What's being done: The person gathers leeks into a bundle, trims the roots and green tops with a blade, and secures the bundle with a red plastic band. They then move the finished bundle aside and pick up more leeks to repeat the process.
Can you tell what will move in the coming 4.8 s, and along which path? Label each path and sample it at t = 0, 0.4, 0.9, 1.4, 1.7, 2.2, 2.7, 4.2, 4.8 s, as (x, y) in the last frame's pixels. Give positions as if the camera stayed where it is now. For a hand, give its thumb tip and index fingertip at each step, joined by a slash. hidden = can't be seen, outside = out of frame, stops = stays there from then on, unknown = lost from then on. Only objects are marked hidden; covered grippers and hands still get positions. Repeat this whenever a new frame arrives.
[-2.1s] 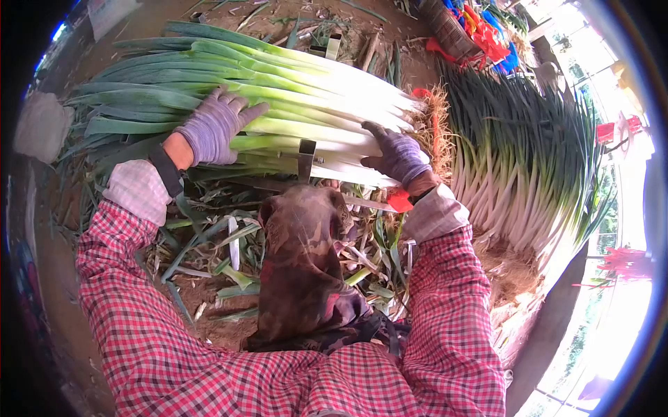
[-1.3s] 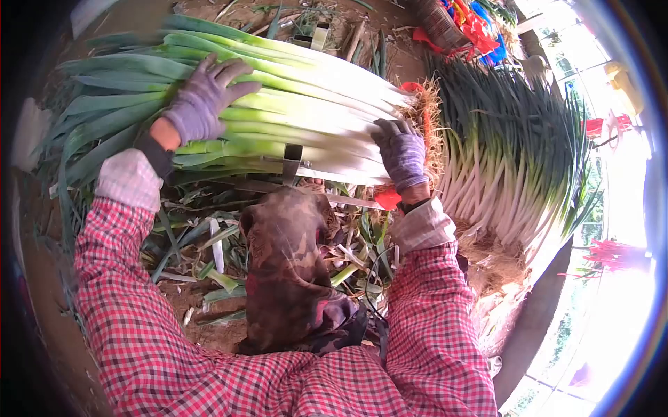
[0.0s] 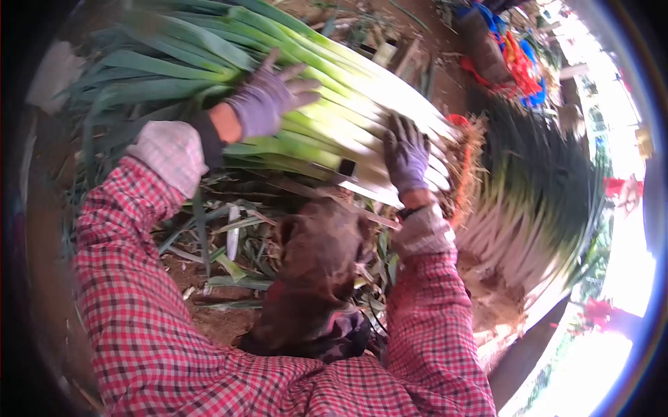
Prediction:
left hand: (281, 118)/(317, 96) (289, 129)/(331, 92) (171, 145)/(175, 133) (125, 122)/(130, 119) (111, 124)/(122, 118) (118, 71)/(120, 76) (156, 78)/(152, 66) (299, 114)/(302, 106) (295, 110)/(298, 103)
right hand: (386, 134)/(394, 116) (392, 130)/(398, 111) (390, 130)/(396, 113) (390, 132)/(396, 114) (390, 131)/(396, 113) (390, 130)/(397, 112) (391, 131)/(397, 113) (429, 133)/(434, 123) (413, 137)/(426, 124)

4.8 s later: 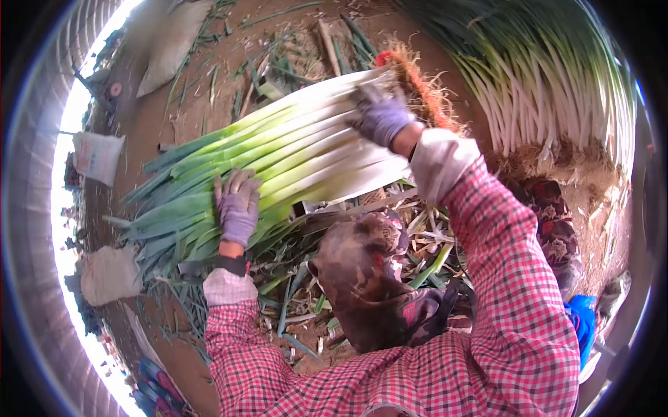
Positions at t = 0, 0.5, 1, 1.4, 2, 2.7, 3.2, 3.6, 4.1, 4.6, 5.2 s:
single leek: hidden hidden hidden hidden hidden (622, 122) (593, 259) (247, 412) (276, 109) hidden hidden
left hand: (256, 191)/(255, 184) (258, 191)/(257, 183) (259, 167)/(248, 140) (254, 168)/(245, 143) (526, 194)/(523, 149) (523, 176)/(520, 154) (551, 183)/(574, 157) unknown
right hand: (349, 121)/(354, 96) (347, 128)/(353, 102) (347, 129)/(351, 101) (360, 112)/(360, 95) (590, 149)/(596, 139) (609, 182)/(603, 174) unknown

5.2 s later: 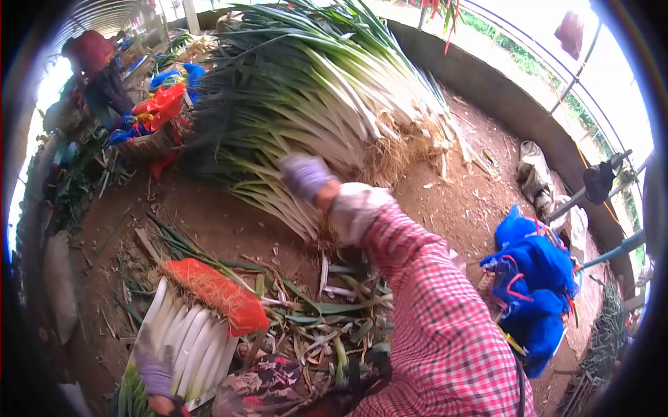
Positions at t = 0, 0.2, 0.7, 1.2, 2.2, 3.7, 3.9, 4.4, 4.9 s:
single leek: hidden (341, 83) (343, 88) (357, 125) (106, 397) hidden hidden hidden hidden
left hand: (170, 352)/(145, 330) (266, 333)/(247, 308) (297, 315)/(289, 293) (304, 346)/(283, 305) unknown
right hand: (285, 176)/(282, 166) (353, 120)/(362, 103) (356, 120)/(366, 118) (380, 219)/(371, 217) (161, 358)/(134, 359) (249, 227)/(242, 207) (347, 156)/(350, 139) (400, 110)/(407, 102) (430, 114)/(438, 111)

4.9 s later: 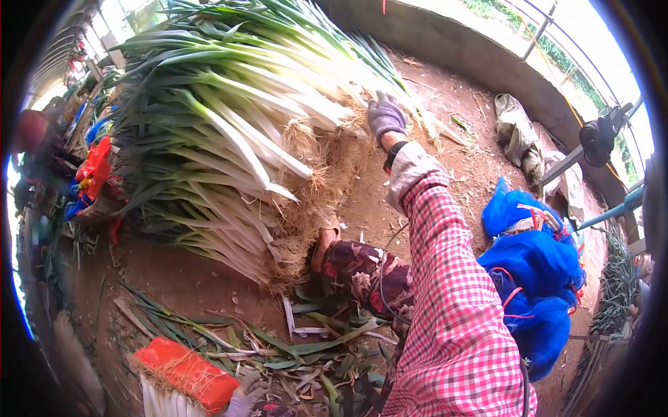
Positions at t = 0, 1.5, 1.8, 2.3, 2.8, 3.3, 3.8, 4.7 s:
pair of leeks: hidden (294, 77) (234, 260) outside hidden outside stops
left hand: (262, 390)/(261, 374) (256, 405)/(253, 391) (264, 412)/(230, 386) outside unknown
right hand: (367, 101)/(379, 92) (351, 128)/(351, 128) (328, 357)/(320, 361) unknown

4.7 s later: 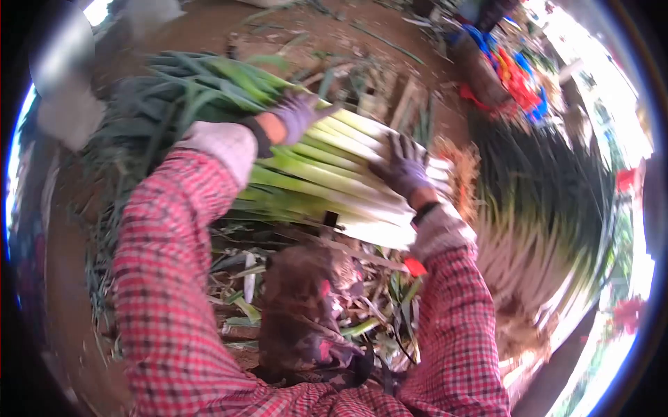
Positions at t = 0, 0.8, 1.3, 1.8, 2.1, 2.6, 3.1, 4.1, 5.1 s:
pair of leeks: hidden hidden hidden hidden hidden hidden hidden (578, 300) (572, 321)
left hand: (301, 127)/(337, 106) (161, 149)/(162, 96) (135, 91)/(139, 80) (285, 102)/(279, 77) (244, 86)/(232, 68) (202, 109)/(209, 87) (300, 122)/(308, 88) (441, 311)/(444, 299) (467, 322)/(491, 301)

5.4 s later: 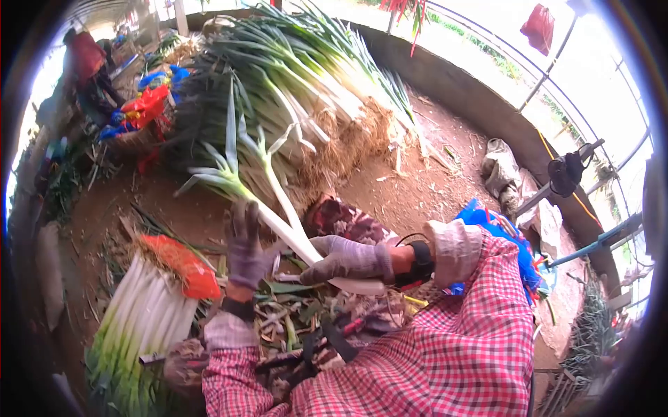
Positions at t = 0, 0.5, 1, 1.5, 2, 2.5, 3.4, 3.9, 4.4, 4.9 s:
pair of leeks: (263, 198) (276, 293) (203, 278) (82, 360) (119, 346) (118, 336) (124, 339) stops
left hand: (280, 245)/(252, 206) (278, 305)/(283, 268) (201, 240)/(205, 229) unknown
right hand: (301, 281)/(296, 270) (336, 348)/(345, 338) (312, 413)/(285, 356) (117, 325)/(101, 312) (146, 282)/(146, 278) (139, 311)/(123, 294) (137, 312)/(126, 292) (126, 303)/(121, 293) (122, 307)/(115, 290) (156, 343)/(133, 329)

